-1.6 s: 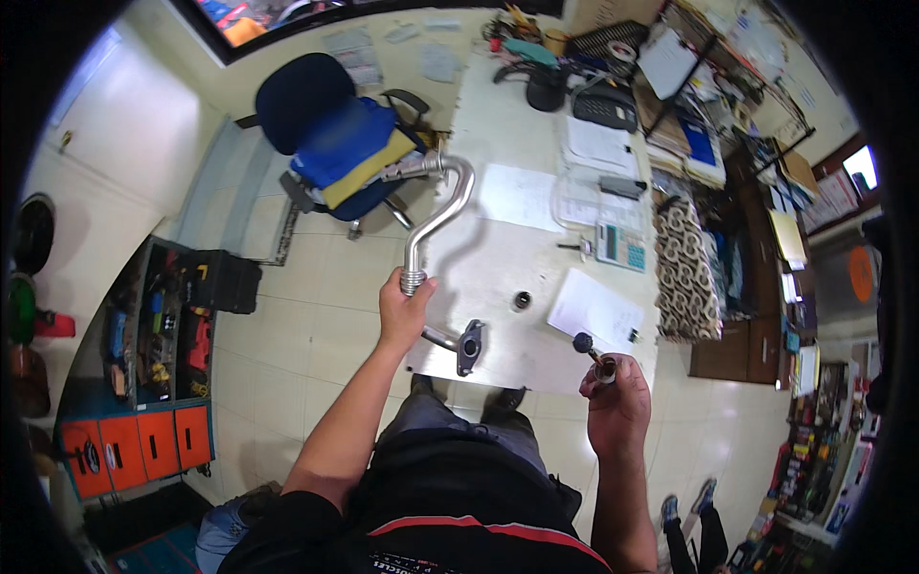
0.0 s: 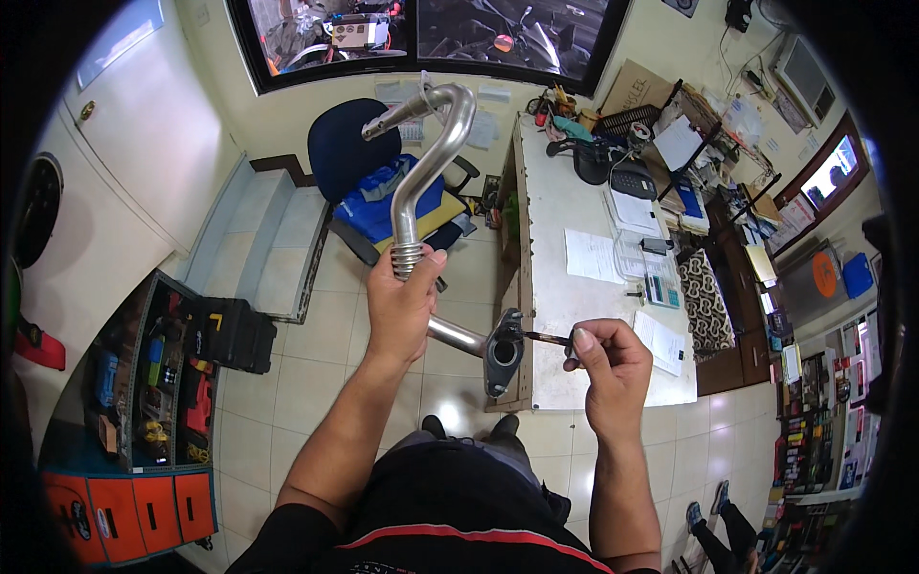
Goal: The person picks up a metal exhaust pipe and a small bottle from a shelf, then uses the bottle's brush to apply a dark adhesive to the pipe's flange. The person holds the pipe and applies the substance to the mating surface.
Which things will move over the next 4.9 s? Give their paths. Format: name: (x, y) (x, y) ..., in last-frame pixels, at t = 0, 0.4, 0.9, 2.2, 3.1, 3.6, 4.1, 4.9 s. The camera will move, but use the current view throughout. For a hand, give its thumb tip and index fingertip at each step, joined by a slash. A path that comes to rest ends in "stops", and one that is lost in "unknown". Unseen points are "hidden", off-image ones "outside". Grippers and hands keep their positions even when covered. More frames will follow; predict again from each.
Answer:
curved metal exhaust pipe: (406, 194) (408, 186) (399, 185) (386, 182) stops
bottle cap with applicator brush: (551, 340) (548, 328) (548, 320) (541, 315) (541, 312) (540, 313) (541, 317) (548, 319)
left hand: (441, 255)/(428, 255) (440, 244)/(428, 244) (432, 240)/(420, 241) (420, 233)/(409, 235) (418, 226)/(408, 229) stops
right hand: (576, 335)/(573, 333) (573, 323)/(571, 323) (575, 313)/(569, 317) (572, 308)/(565, 313) (571, 307)/(564, 311) (571, 310)/(564, 314) (572, 313)/(566, 316) (578, 314)/(572, 317)

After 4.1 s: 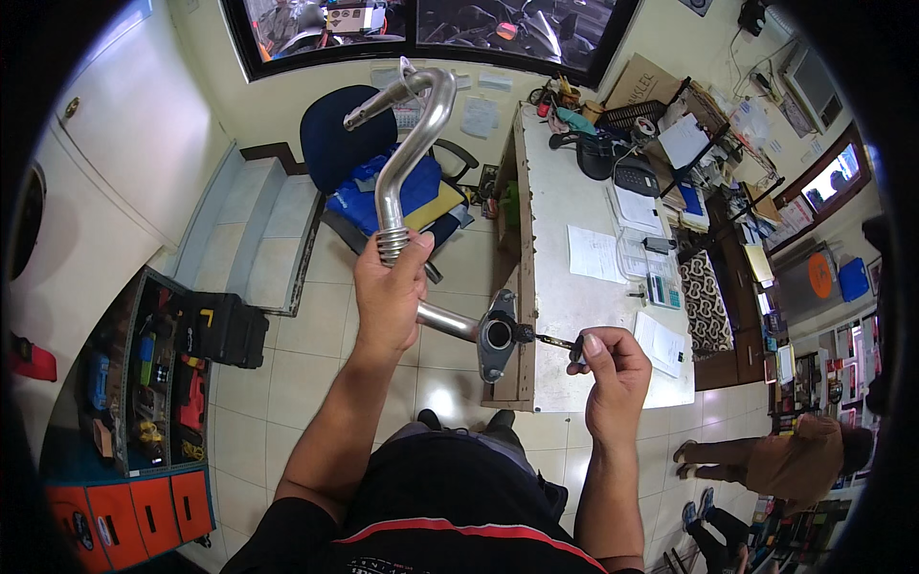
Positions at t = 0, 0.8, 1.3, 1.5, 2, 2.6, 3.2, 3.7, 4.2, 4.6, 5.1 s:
bottle cap with applicator brush: (556, 342) (563, 345) (562, 345) (552, 361) (543, 333) (537, 345) (537, 333) (533, 338) (534, 349) (527, 340) (530, 339)
right hand: (588, 340)/(581, 341) (595, 342)/(587, 343) (593, 344)/(586, 345) (586, 350)/(580, 349) (572, 331)/(570, 327) (564, 339)/(561, 335) (565, 330)/(562, 328) (559, 333)/(558, 329) (559, 338)/(559, 334) (554, 332)/(554, 330) (556, 330)/(557, 327)

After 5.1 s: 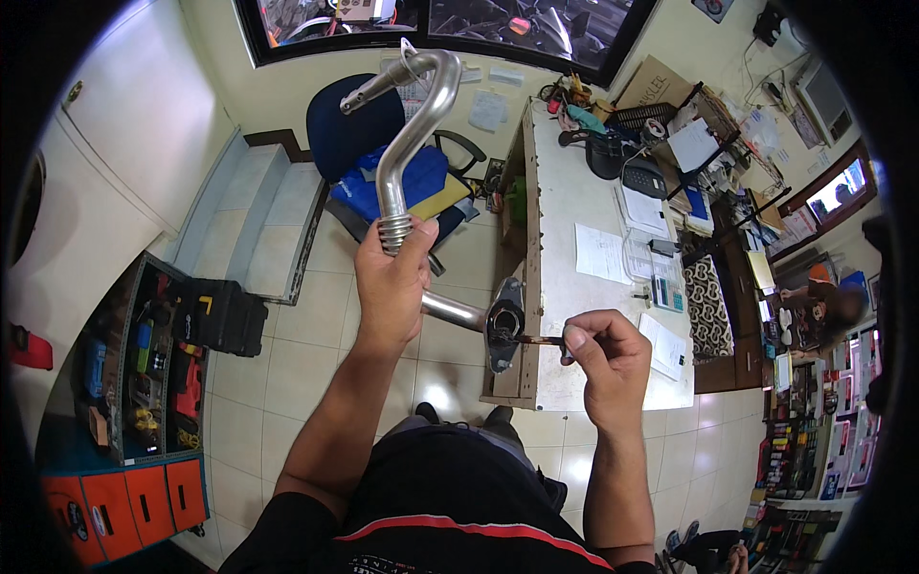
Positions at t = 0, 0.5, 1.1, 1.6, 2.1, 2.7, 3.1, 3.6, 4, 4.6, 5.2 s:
curved metal exhaust pipe: (391, 168) (386, 170) (382, 167) (381, 164) (381, 166) (375, 166) (384, 170) (390, 174) (403, 170) (531, 253) (547, 292)
bottle cap with applicator brush: (541, 340) (538, 337) (556, 340) (565, 335) (554, 338) (568, 329) (557, 318) (558, 319) (569, 322) (684, 436) (739, 433)
left hand: (429, 224)/(419, 228) (428, 223)/(415, 226) (425, 221)/(411, 224) (421, 221)/(409, 223) (422, 222)/(409, 224) (417, 223)/(405, 226) (425, 228)/(410, 230) (428, 227)/(416, 233) (436, 224)/(424, 231) (529, 284)/(518, 290) (545, 315)/(536, 318)
right hand: (569, 332)/(570, 328) (566, 328)/(567, 324) (584, 327)/(584, 326) (592, 326)/(591, 326) (586, 325)/(585, 325) (601, 318)/(598, 318) (590, 312)/(589, 309) (590, 316)/(587, 317) (599, 320)/(594, 320) (702, 446)/(693, 444) (753, 439)/(743, 438)

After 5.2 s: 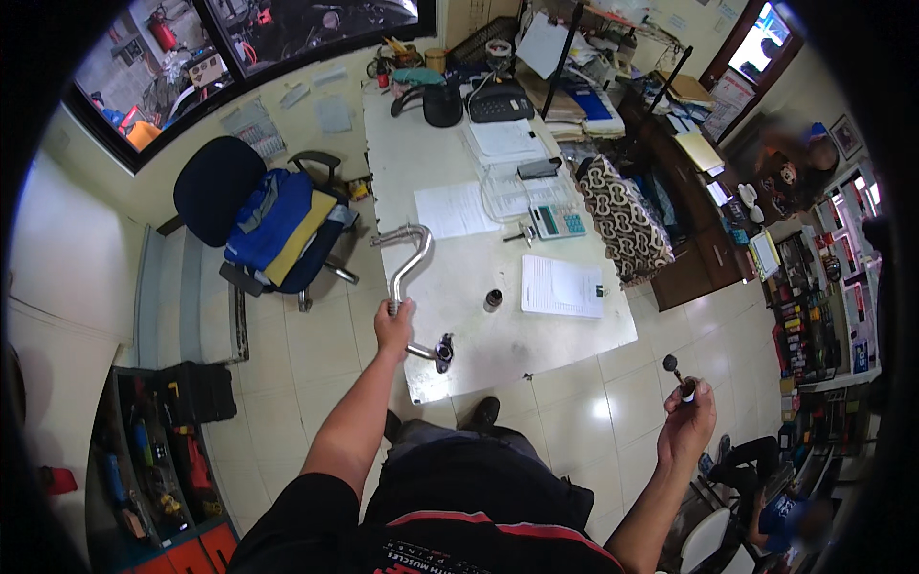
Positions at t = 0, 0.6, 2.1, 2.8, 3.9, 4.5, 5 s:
small dark adhesive bottle: (492, 300) (492, 300) (485, 302) (504, 299) (506, 304) (510, 311) (497, 336)
bottle cap with applicator brush: (681, 377) (673, 364) (642, 383) (576, 325) (555, 301) (542, 301) (525, 324)
left hand: (408, 300)/(404, 305) (409, 302)/(402, 308) (486, 323)/(490, 292) (510, 317)/(509, 289) (510, 323)/(510, 295) (523, 331)/(523, 298) (512, 353)/(514, 319)
right hand: (704, 381)/(690, 381) (697, 367)/(687, 368) (668, 385)/(653, 386) (605, 324)/(596, 329) (569, 301)/(582, 297) (541, 317)/(541, 292) (519, 336)/(541, 323)

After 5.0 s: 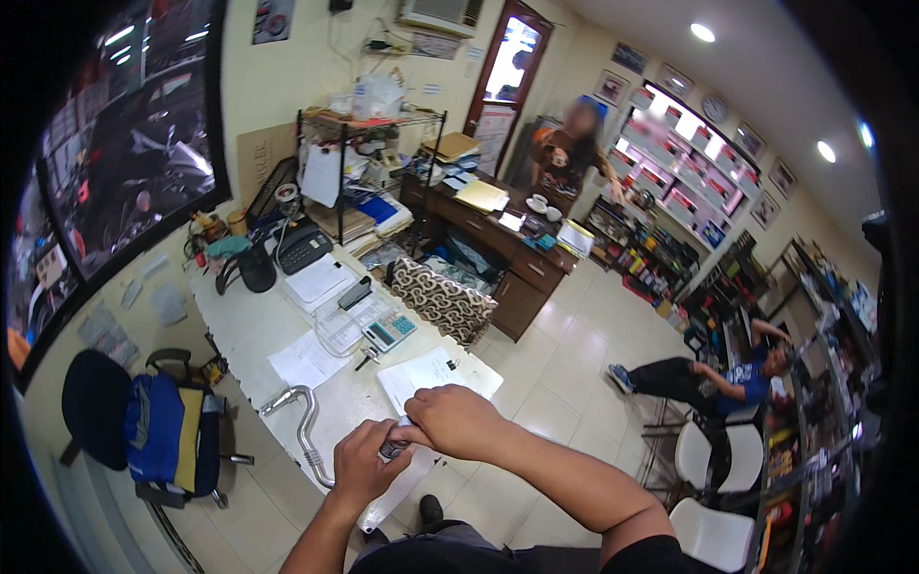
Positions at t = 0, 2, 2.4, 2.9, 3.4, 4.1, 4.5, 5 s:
small dark adhesive bottle: (392, 445) (626, 440) (682, 423) (733, 457) (787, 541) hidden hidden hidden
bottle cap with applicator brush: (406, 426) (646, 436) (686, 428) (734, 462) (790, 544) hidden hidden hidden
left hand: (411, 450)/(396, 427) (626, 454)/(632, 438) (677, 431)/(684, 422) (723, 459)/(731, 459) (738, 475)/(748, 467) (666, 420)/(664, 412) (682, 451)/(674, 442) (652, 401)/(636, 393)
right hand: (407, 437)/(417, 418) (642, 441)/(647, 442) (682, 420)/(685, 428) (737, 450)/(742, 461) (784, 539)/(788, 542) unknown

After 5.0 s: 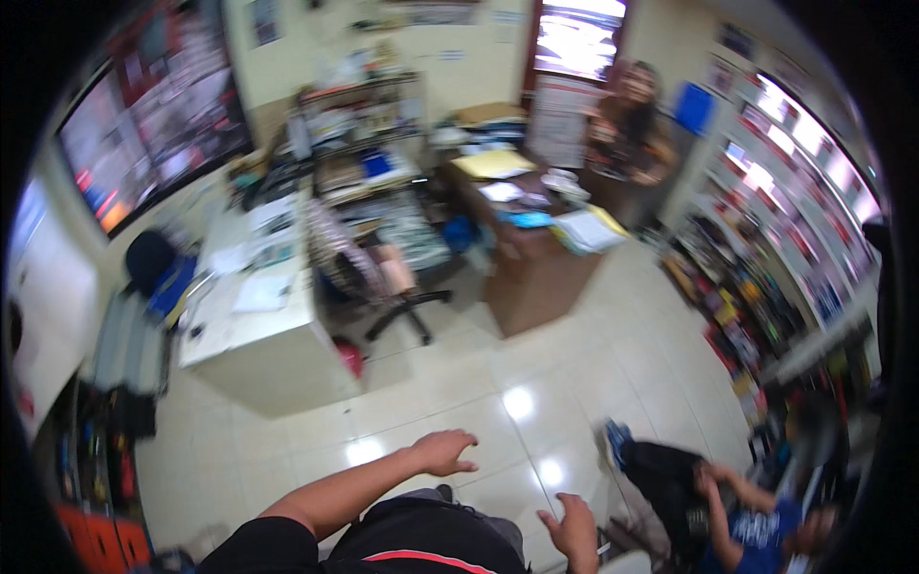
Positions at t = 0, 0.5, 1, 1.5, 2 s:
curved metal exhaust pipe: (192, 297) (192, 297) (192, 297) (205, 307) (142, 245)
left hand: (476, 470)/(474, 445) (310, 373)/(297, 367) (183, 308)/(178, 310) (208, 319)/(206, 325) (150, 251)/(151, 258)
right hand: (538, 515)/(558, 496) (444, 356)/(448, 339) (314, 365)/(323, 354) (321, 407)/(337, 405) (232, 364)/(242, 356)

